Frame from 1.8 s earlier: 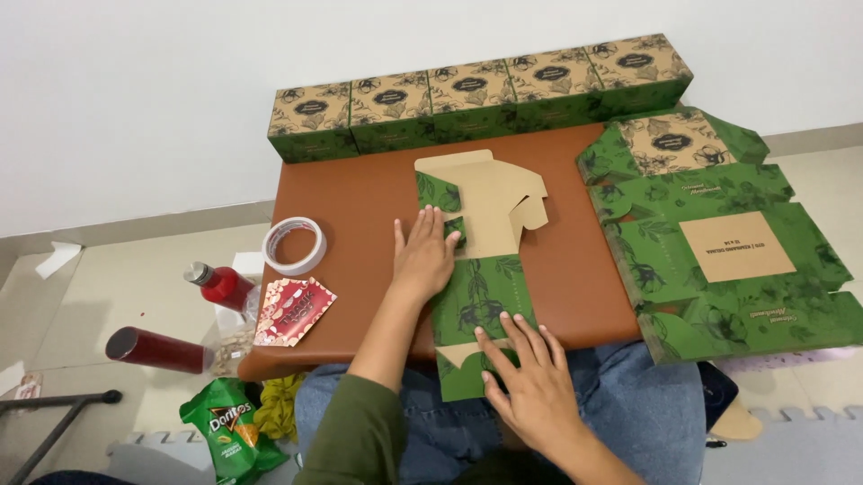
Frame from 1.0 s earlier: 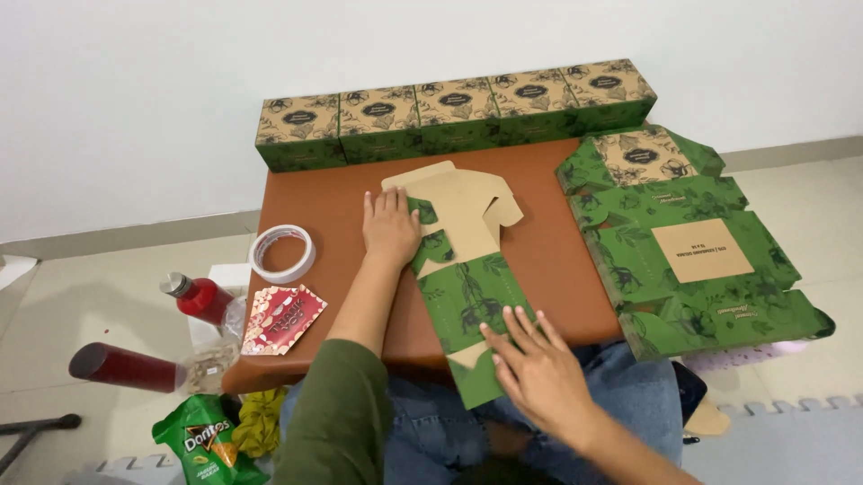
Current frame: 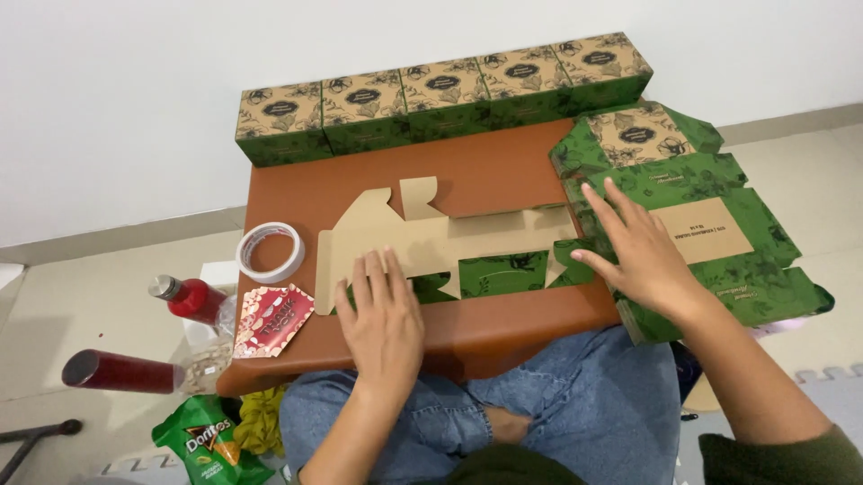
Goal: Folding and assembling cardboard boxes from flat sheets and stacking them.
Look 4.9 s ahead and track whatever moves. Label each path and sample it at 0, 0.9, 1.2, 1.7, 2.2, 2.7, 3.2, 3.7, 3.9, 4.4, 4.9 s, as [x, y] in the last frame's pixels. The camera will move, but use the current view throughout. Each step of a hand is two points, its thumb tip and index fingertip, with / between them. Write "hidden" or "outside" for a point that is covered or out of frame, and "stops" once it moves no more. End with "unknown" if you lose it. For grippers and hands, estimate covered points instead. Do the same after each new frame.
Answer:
green floral cardboard box: [452, 252] [452, 245] [450, 246] [446, 248] [478, 238] [449, 255] [443, 260] [443, 254] [445, 252] stops
left hand: [406, 277]/[388, 251] [503, 269]/[503, 272] [503, 272]/[505, 272] [520, 280]/[527, 278] [470, 300]/[478, 301] [448, 399]/[440, 354] [408, 381]/[409, 376] [408, 342]/[404, 343] [419, 337]/[419, 329] [419, 325]/[416, 317] [425, 326]/[422, 314]
right hand: [576, 256]/[583, 188] [558, 274]/[553, 270] [535, 273]/[535, 272] [576, 244]/[546, 235] [609, 261]/[599, 248] [446, 377]/[436, 360] [467, 329]/[462, 321] [466, 314]/[459, 298] [469, 311]/[462, 305] [535, 283]/[515, 253] [528, 276]/[515, 269]

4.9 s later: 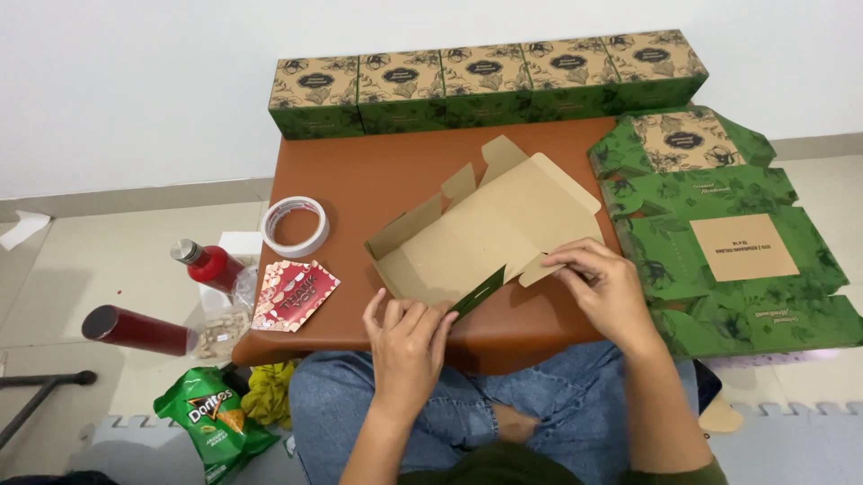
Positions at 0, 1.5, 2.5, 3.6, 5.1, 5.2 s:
left hand: [450, 314]/[448, 302] [454, 317]/[451, 310] [464, 326]/[465, 307] [461, 305]/[459, 307] [326, 307]/[281, 271] [319, 307]/[284, 271]
right hand: [558, 273]/[546, 265] [495, 308]/[474, 293] [515, 328]/[503, 312] [509, 331]/[499, 313] [522, 322]/[509, 303] [521, 320]/[508, 303]

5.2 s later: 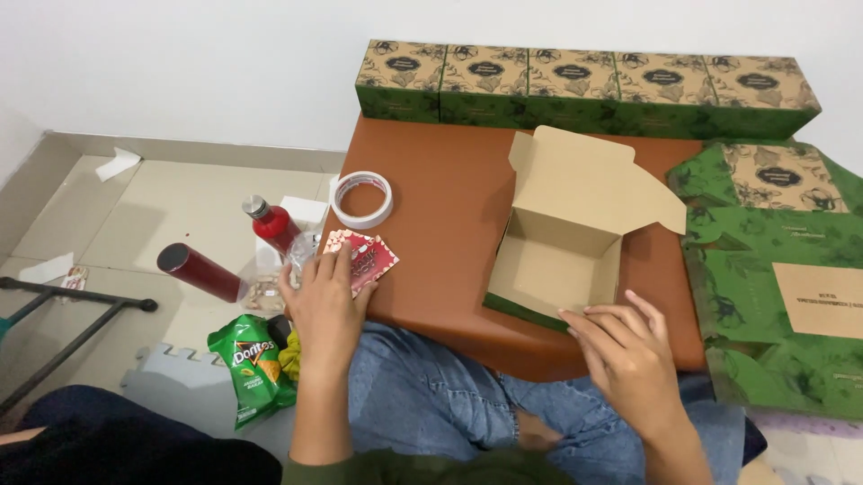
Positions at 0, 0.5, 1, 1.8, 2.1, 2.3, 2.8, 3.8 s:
green floral cardboard box: [566, 236] [579, 233] [572, 236] [576, 235] [574, 226] [575, 229] [575, 255] [568, 278]
red floral thank-you card: [361, 263] [538, 303] [562, 264] [573, 276] stops
left hand: [371, 284]/[343, 243] [508, 315]/[513, 238] [528, 220]/[532, 188] [520, 165]/[522, 144] [506, 200]/[503, 153] [517, 199]/[499, 154] [502, 233]/[497, 183] [483, 261]/[502, 203]
right hand: [577, 334]/[567, 314] [538, 334]/[538, 285] [566, 283]/[562, 249] [560, 253]/[564, 245] [660, 188]/[677, 166] [662, 192]/[671, 171] [648, 256]/[654, 230] [640, 287]/[652, 242]

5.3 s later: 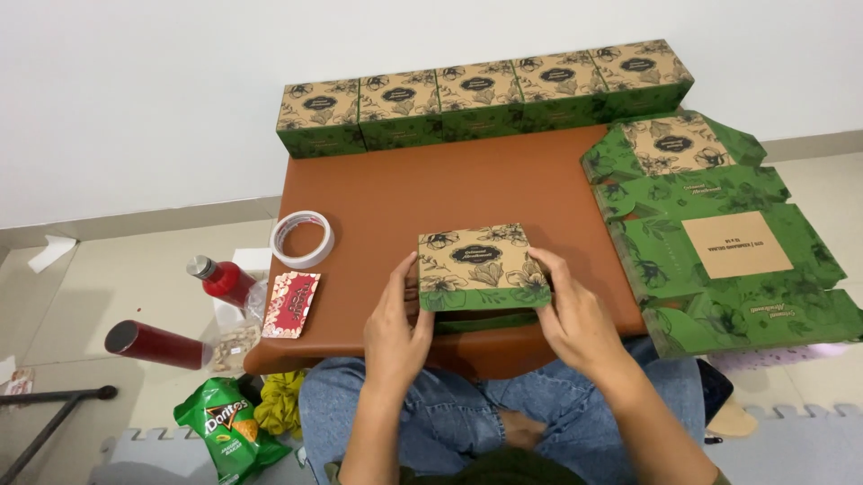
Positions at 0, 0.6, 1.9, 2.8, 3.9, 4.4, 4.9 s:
green floral cardboard box: [479, 272] [478, 270] [598, 143] [643, 50] [650, 46] stops
left hand: [430, 303]/[416, 254] [434, 317]/[431, 301] [540, 185]/[543, 173] [596, 82]/[602, 69] outside/[676, 455] outside [639, 279]/[639, 238]
right hand: [546, 304]/[529, 252] [542, 314]/[538, 286] [659, 187]/[653, 175] [694, 80]/[689, 67] [645, 277]/[665, 241] [640, 274]/[656, 242] [637, 275]/[650, 236]

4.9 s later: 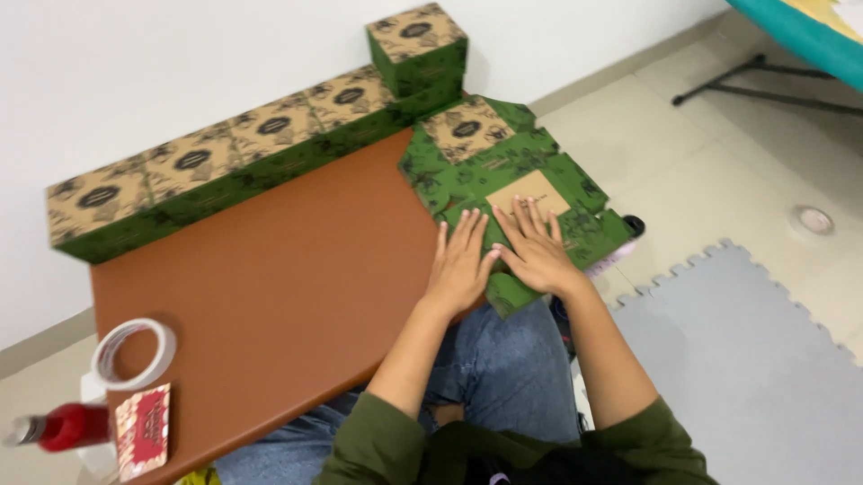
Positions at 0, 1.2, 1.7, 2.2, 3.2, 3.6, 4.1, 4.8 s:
flat green cardboard box sheet: [516, 191] [520, 189] [520, 190] [500, 149] [639, 96] [519, 206] [531, 166] [372, 245]
left hand: [496, 253]/[484, 216] [510, 271]/[509, 267] [497, 248]/[505, 240] [467, 276]/[440, 238] [543, 290]/[525, 258] [526, 300]/[529, 281] [535, 300]/[537, 256] [408, 438]/[399, 387]
right hand: [497, 247]/[496, 209] [548, 290]/[534, 248] [555, 258]/[545, 248] [583, 161]/[576, 165] [780, 68]/[779, 77] [514, 281]/[508, 274] [610, 194]/[576, 158] [481, 290]/[487, 258]

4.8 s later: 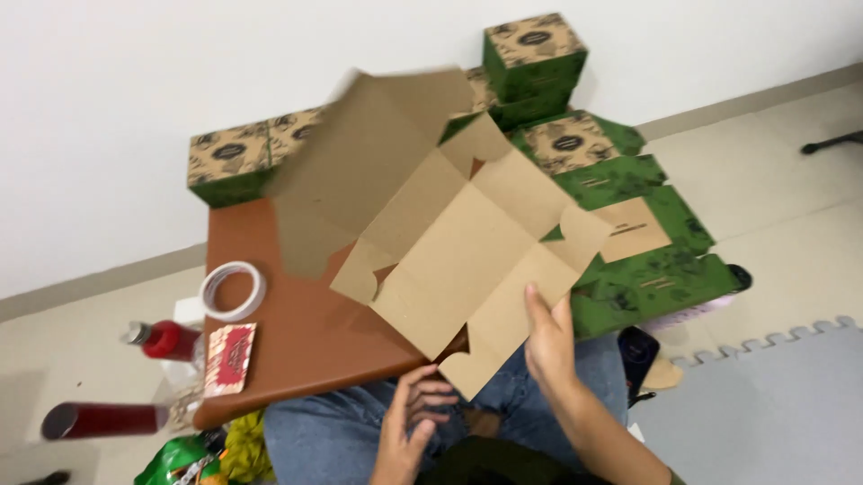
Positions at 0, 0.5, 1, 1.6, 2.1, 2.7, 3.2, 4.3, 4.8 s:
flat green cardboard box sheet: [434, 229] [395, 288] [387, 256] [397, 252] [399, 256] [398, 252] [396, 265] [410, 284] [411, 283]
left hand: [436, 416]/[433, 369] [362, 385]/[336, 355] [359, 347]/[355, 346] [361, 314]/[347, 308] [351, 316]/[340, 306] [338, 314]/[337, 306] [343, 339]/[342, 319] [355, 319]/[331, 313] [352, 320]/[332, 319]
right hand: [531, 293]/[542, 263] [444, 427]/[443, 424] [464, 308]/[457, 300] [375, 349]/[385, 300] [456, 325]/[468, 279] [359, 361]/[354, 312] [461, 348]/[479, 287] [460, 294]/[469, 259] [394, 341]/[393, 295]

